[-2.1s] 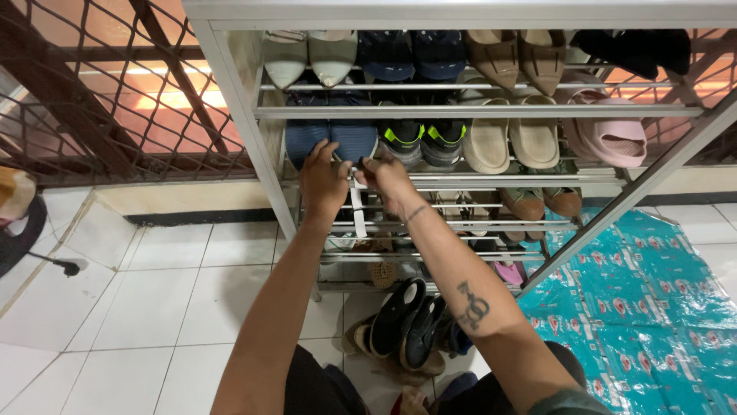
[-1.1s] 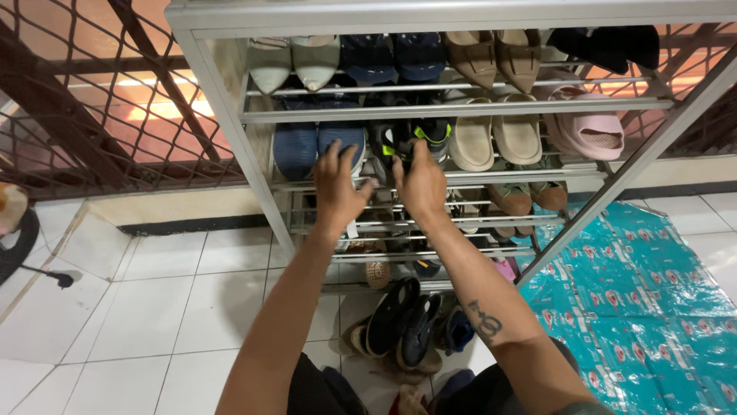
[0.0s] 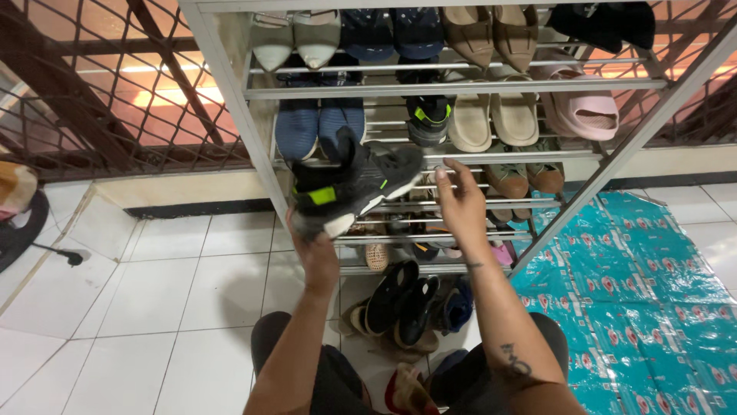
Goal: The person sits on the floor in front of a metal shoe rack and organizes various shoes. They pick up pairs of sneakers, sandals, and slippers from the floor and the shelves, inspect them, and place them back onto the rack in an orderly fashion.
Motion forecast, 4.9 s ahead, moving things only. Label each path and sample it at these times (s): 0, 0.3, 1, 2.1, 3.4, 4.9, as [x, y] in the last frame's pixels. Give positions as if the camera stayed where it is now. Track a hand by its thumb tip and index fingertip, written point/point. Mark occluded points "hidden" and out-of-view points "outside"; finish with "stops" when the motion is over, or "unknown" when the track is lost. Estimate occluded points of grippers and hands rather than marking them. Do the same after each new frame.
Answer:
black sneaker with neon green tabs: [355, 184] [372, 185] [413, 164] [389, 117] stops
black sneaker with neon green tabs: [428, 113] [428, 113] [428, 113] [437, 114] [413, 171] [431, 116]
left hand: [326, 232]/[303, 204] [308, 205]/[325, 190] [382, 162]/[359, 143] [384, 169]/[373, 144] [388, 218]/[380, 179] [387, 175]/[377, 144]
right hand: [437, 171]/[442, 158] [455, 186]/[431, 217] [436, 214]/[437, 213] [417, 140]/[441, 135] [472, 167]/[491, 152] [435, 138]/[453, 130]

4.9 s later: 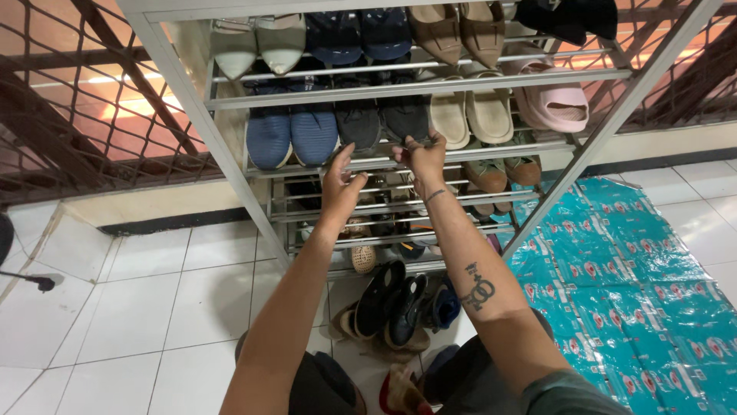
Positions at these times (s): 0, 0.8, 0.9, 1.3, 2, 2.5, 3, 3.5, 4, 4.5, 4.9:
black sneaker with neon green tabs: [358, 120] [357, 117] [357, 117] [382, 115] [405, 108] [404, 117] stops
black sneaker with neon green tabs: [404, 115] [417, 131] [421, 138] [447, 163] [454, 182] [387, 171] [366, 121] [345, 117] stops
left hand: [364, 176]/[352, 146] [368, 140]/[334, 126] [371, 139]/[341, 128] [386, 141]/[365, 127] [388, 134]/[375, 120] [351, 158]/[341, 140] [345, 162]/[336, 141] [308, 203]/[310, 190] [336, 247]/[338, 242] [333, 225]/[313, 221] [329, 216]/[328, 214]
right hand: [409, 137]/[427, 129] [442, 176]/[452, 172] [448, 184]/[457, 179] [472, 218]/[485, 212] [491, 244]/[500, 237] [423, 224]/[433, 217] [380, 147]/[394, 142] [366, 132]/[378, 121] [394, 233]/[392, 234] [355, 234]/[358, 231] [332, 213]/[318, 197]

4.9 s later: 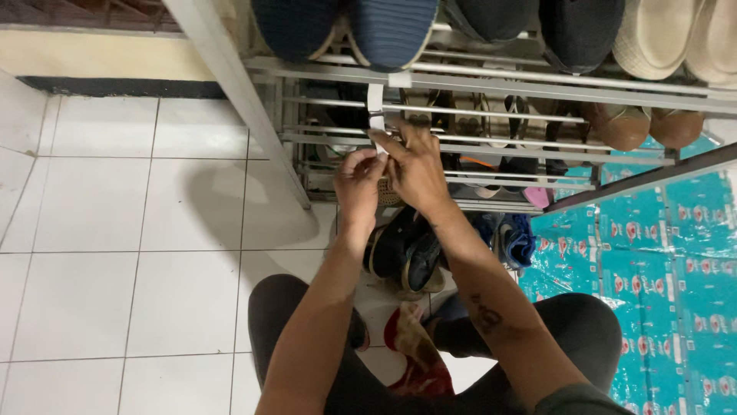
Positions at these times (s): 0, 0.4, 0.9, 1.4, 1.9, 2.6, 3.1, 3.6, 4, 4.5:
white strap: [377, 118] [422, 115] [416, 69] [412, 82] stops
black slip-on shoe with cream sole: [391, 244] [391, 244] [391, 244] [391, 244] [394, 228] [430, 246] [416, 225] [401, 195] [423, 194] [425, 185]
black slip-on shoe with cream sole: [423, 261] [423, 261] [423, 261] [423, 261] [423, 261] [423, 261] [423, 261] [430, 249] [441, 240] [453, 268]
left hand: [381, 156]/[378, 151] [377, 161]/[379, 148] [377, 161]/[379, 149] [362, 171]/[365, 161] [386, 172]/[388, 171] [436, 226]/[404, 194] [429, 240]/[417, 222] [408, 222]/[384, 187] [427, 212]/[409, 176] [431, 200]/[420, 179]
right hand: [389, 158]/[374, 131] [474, 128]/[472, 115] [445, 58]/[458, 39] [502, 155]/[501, 152] [408, 231]/[418, 214] [443, 236]/[445, 230] [503, 187]/[497, 185] [435, 246]/[442, 233] [415, 235]/[419, 226] [440, 253]/[445, 244]

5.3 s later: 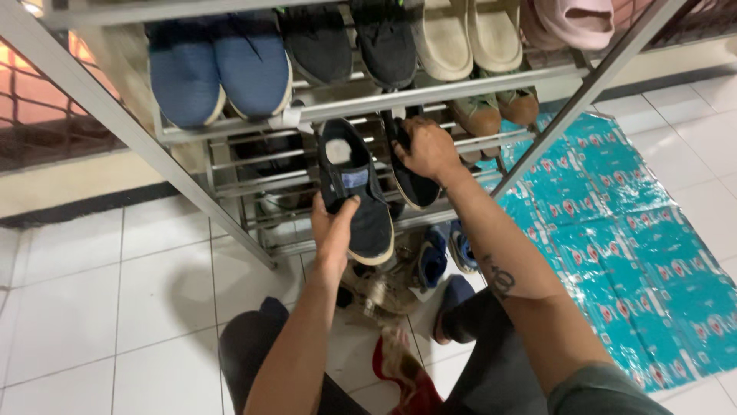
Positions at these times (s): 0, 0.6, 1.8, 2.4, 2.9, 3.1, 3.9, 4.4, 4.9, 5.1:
black slip-on shoe with cream sole: [355, 190] [360, 184] [369, 160] [363, 162] [361, 159] [365, 155] [387, 119] [384, 118] [380, 124] [380, 124]
black slip-on shoe with cream sole: [409, 159] [419, 150] [435, 114] [437, 107] [427, 117] stops
left hand: [354, 199]/[342, 184] [358, 192]/[345, 180] [365, 168]/[351, 155] [362, 168]/[347, 153] [361, 164]/[347, 150] [365, 163]/[344, 145] [365, 168]/[355, 153] [364, 168]/[356, 153] [365, 178]/[362, 162] [371, 186]/[370, 173]
right hand: [395, 145]/[403, 129] [429, 160]/[455, 153] [442, 130]/[436, 143] [445, 127]/[449, 124] [386, 209]/[384, 212] [386, 198]/[385, 205] [403, 129]/[399, 139] [382, 151]/[397, 126] [401, 146]/[409, 134] [439, 161]/[444, 161]

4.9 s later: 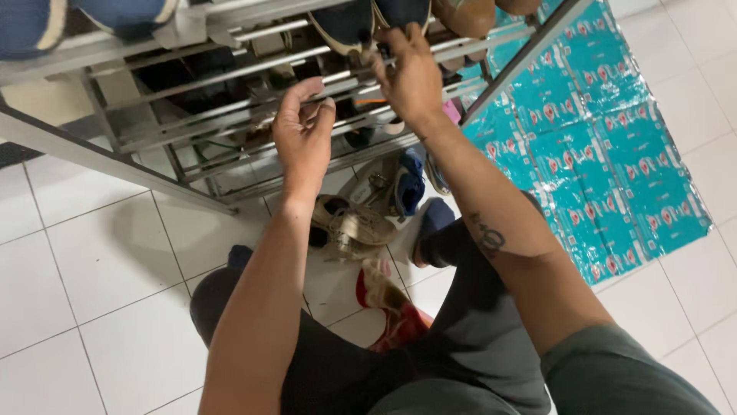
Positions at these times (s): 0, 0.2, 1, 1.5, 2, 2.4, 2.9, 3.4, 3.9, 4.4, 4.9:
off-white lace-up sneaker: [356, 222] [356, 222] [356, 222] [341, 211] [354, 224] [339, 189] [262, 160] [140, 100] [131, 76] [134, 86] [134, 86]
left hand: [328, 102]/[321, 81] [337, 112]/[333, 95] [343, 142]/[341, 136] [324, 209]/[319, 205] [351, 221]/[346, 219] [322, 185]/[322, 171] [216, 155]/[198, 126] [169, 152]/[139, 131] [156, 146]/[131, 128] [204, 156]/[196, 137] [318, 218]/[316, 215]
right hand: [369, 54]/[378, 37] [418, 73]/[424, 73] [388, 205]/[391, 205] [363, 212]/[365, 194] [369, 231]/[372, 218] [385, 220]/[376, 215] [320, 200]/[314, 195] [194, 131]/[197, 135] [150, 89]/[157, 100] [184, 107]/[190, 102] [345, 177]/[343, 183]

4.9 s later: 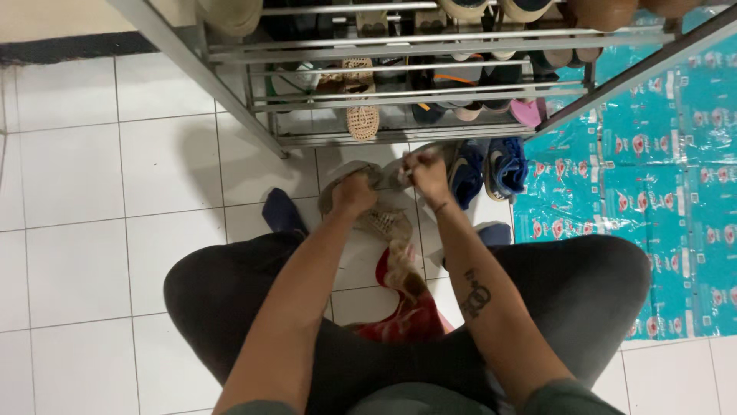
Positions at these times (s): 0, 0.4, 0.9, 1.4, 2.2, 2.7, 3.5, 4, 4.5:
off-white lace-up sneaker: [380, 219] [372, 208] [378, 199] [382, 160] [358, 81] [301, 21] [295, 9] [283, 4] [277, 1]
left hand: [368, 191]/[367, 187] [362, 219]/[357, 218] [369, 205]/[368, 194] [358, 158]/[362, 143] [322, 127]/[310, 102] [287, 109]/[274, 86] [283, 107]/[273, 87] [286, 107]/[276, 88] [289, 109]/[280, 92]
right hand: [406, 157]/[402, 163] [409, 189]/[407, 195] [413, 201]/[414, 203] [419, 201]/[415, 196] [394, 137]/[392, 138] [321, 40]/[319, 52] [302, 13]/[303, 24] [294, 5]/[291, 10] [293, 2]/[306, 5]

